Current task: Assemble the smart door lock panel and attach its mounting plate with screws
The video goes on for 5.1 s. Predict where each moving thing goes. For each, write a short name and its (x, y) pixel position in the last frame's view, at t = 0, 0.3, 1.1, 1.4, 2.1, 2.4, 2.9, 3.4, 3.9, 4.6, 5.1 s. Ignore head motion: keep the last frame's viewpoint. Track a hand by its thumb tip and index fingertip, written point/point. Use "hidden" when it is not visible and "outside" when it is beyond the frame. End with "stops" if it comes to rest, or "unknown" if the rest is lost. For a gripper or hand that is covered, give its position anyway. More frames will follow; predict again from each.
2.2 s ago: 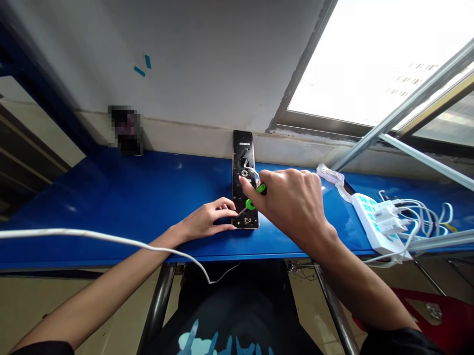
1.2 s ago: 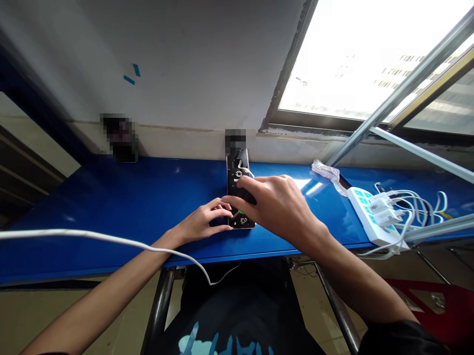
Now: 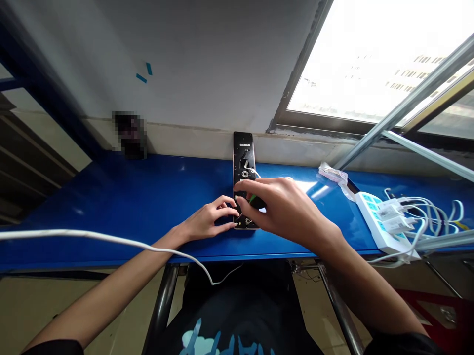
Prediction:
green and black screwdriver: (252, 202) (252, 207) (251, 208) (252, 206) (255, 203) (255, 203) (256, 201) (252, 202) (253, 203) (260, 201) (302, 183)
left hand: (234, 225)/(239, 216) (233, 224)/(240, 218) (230, 225)/(240, 219) (229, 224)/(240, 217) (229, 224)/(240, 216) (229, 224)/(239, 216) (229, 224)/(240, 216) (229, 224)/(239, 217) (229, 224)/(240, 216) (237, 224)/(242, 219) (265, 196)/(267, 198)
right hand: (242, 198)/(235, 193) (240, 197)/(237, 188) (248, 207)/(222, 195) (246, 202)/(235, 192) (250, 200)/(237, 184) (251, 201)/(238, 187) (247, 203)/(236, 186) (249, 205)/(231, 184) (250, 203)/(235, 190) (262, 202)/(244, 181) (304, 182)/(293, 163)

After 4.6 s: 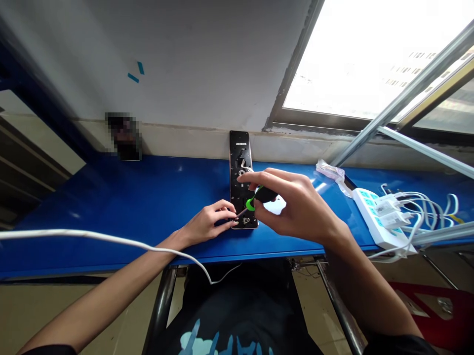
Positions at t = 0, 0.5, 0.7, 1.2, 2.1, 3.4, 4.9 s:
green and black screwdriver: (256, 201) (299, 181) (308, 179) (320, 177) (325, 174) (250, 161) (245, 165)
left hand: (235, 225)/(239, 220) (262, 195)/(264, 198) (273, 191)/(274, 195) (265, 189)/(269, 191) (274, 192)/(275, 197) (225, 201)/(238, 192) (232, 204)/(236, 194)
right hand: (258, 202)/(239, 181) (300, 181)/(289, 162) (307, 180)/(297, 164) (320, 178)/(312, 163) (325, 176)/(317, 161) (248, 161)/(241, 145) (236, 163)/(239, 154)

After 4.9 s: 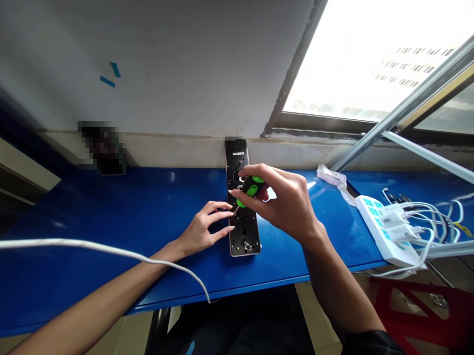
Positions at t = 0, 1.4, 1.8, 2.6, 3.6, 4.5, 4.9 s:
green and black screwdriver: (247, 194) (253, 201) stops
left hand: (231, 227)/(235, 215) (233, 226)/(233, 205) stops
right hand: (236, 192)/(239, 180) (247, 201)/(234, 194) (248, 198)/(229, 190) (254, 203)/(231, 191) (254, 201)/(236, 195) (251, 205)/(237, 196) (250, 201)/(235, 192)

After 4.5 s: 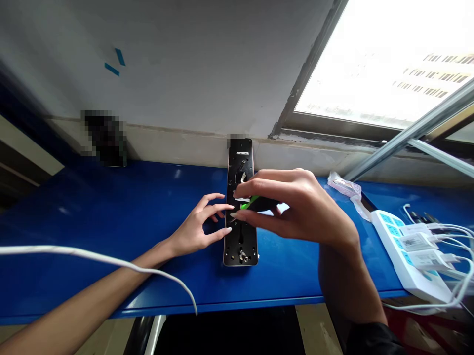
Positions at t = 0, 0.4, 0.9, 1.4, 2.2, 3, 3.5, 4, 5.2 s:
green and black screwdriver: (252, 205) (250, 204) (245, 202) (269, 188) (334, 193) (335, 191) (301, 176) (275, 173) (275, 178)
left hand: (229, 229)/(232, 209) (230, 229)/(232, 208) (231, 229)/(233, 208) (235, 226)/(238, 207) (280, 212)/(279, 218) (279, 206)/(278, 213) (245, 207)/(257, 200) (243, 210)/(254, 202) (243, 206)/(253, 198)
right hand: (248, 211)/(231, 199) (248, 206)/(229, 194) (244, 206)/(227, 189) (270, 188)/(255, 172) (329, 188)/(318, 177) (330, 187)/(318, 174) (297, 173)/(288, 159) (271, 176)/(260, 152) (265, 179)/(258, 175)

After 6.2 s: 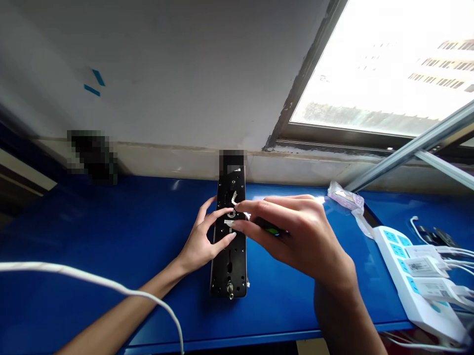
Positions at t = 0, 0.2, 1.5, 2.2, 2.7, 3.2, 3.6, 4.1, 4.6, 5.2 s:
green and black screwdriver: (265, 226) (265, 227) (264, 219) (263, 216) (263, 218) (265, 218) (267, 219) (268, 220) (268, 218) (283, 216)
left hand: (232, 234)/(231, 209) (233, 234)/(233, 211) (230, 229)/(229, 208) (228, 232)/(232, 212) (234, 234)/(235, 214) (234, 234)/(234, 213) (234, 234)/(234, 213) (234, 234)/(235, 213) (234, 234)/(234, 213) (235, 234)/(241, 223)
right hand: (240, 226)/(237, 213) (244, 225)/(236, 217) (258, 218)/(242, 200) (258, 219)/(242, 200) (262, 224)/(249, 207) (264, 224)/(245, 202) (262, 222)/(250, 204) (266, 222)/(251, 206) (266, 220)/(252, 207) (284, 213)/(273, 201)

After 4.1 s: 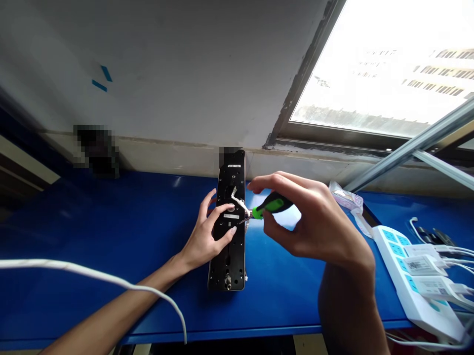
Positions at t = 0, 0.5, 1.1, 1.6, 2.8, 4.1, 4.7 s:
green and black screwdriver: (265, 208) (265, 206) (280, 203) (318, 208) (313, 210) (308, 206) (239, 180)
left hand: (233, 228)/(233, 207) (233, 228)/(233, 207) (233, 227)/(240, 217) (269, 231)/(266, 234) (263, 229)/(263, 230) (261, 217)/(262, 225) (212, 217)/(219, 204)
right hand: (263, 211)/(248, 194) (263, 209)/(250, 195) (281, 201)/(270, 188) (318, 204)/(302, 192) (312, 208)/(300, 198) (306, 205)/(295, 191) (237, 184)/(233, 157)

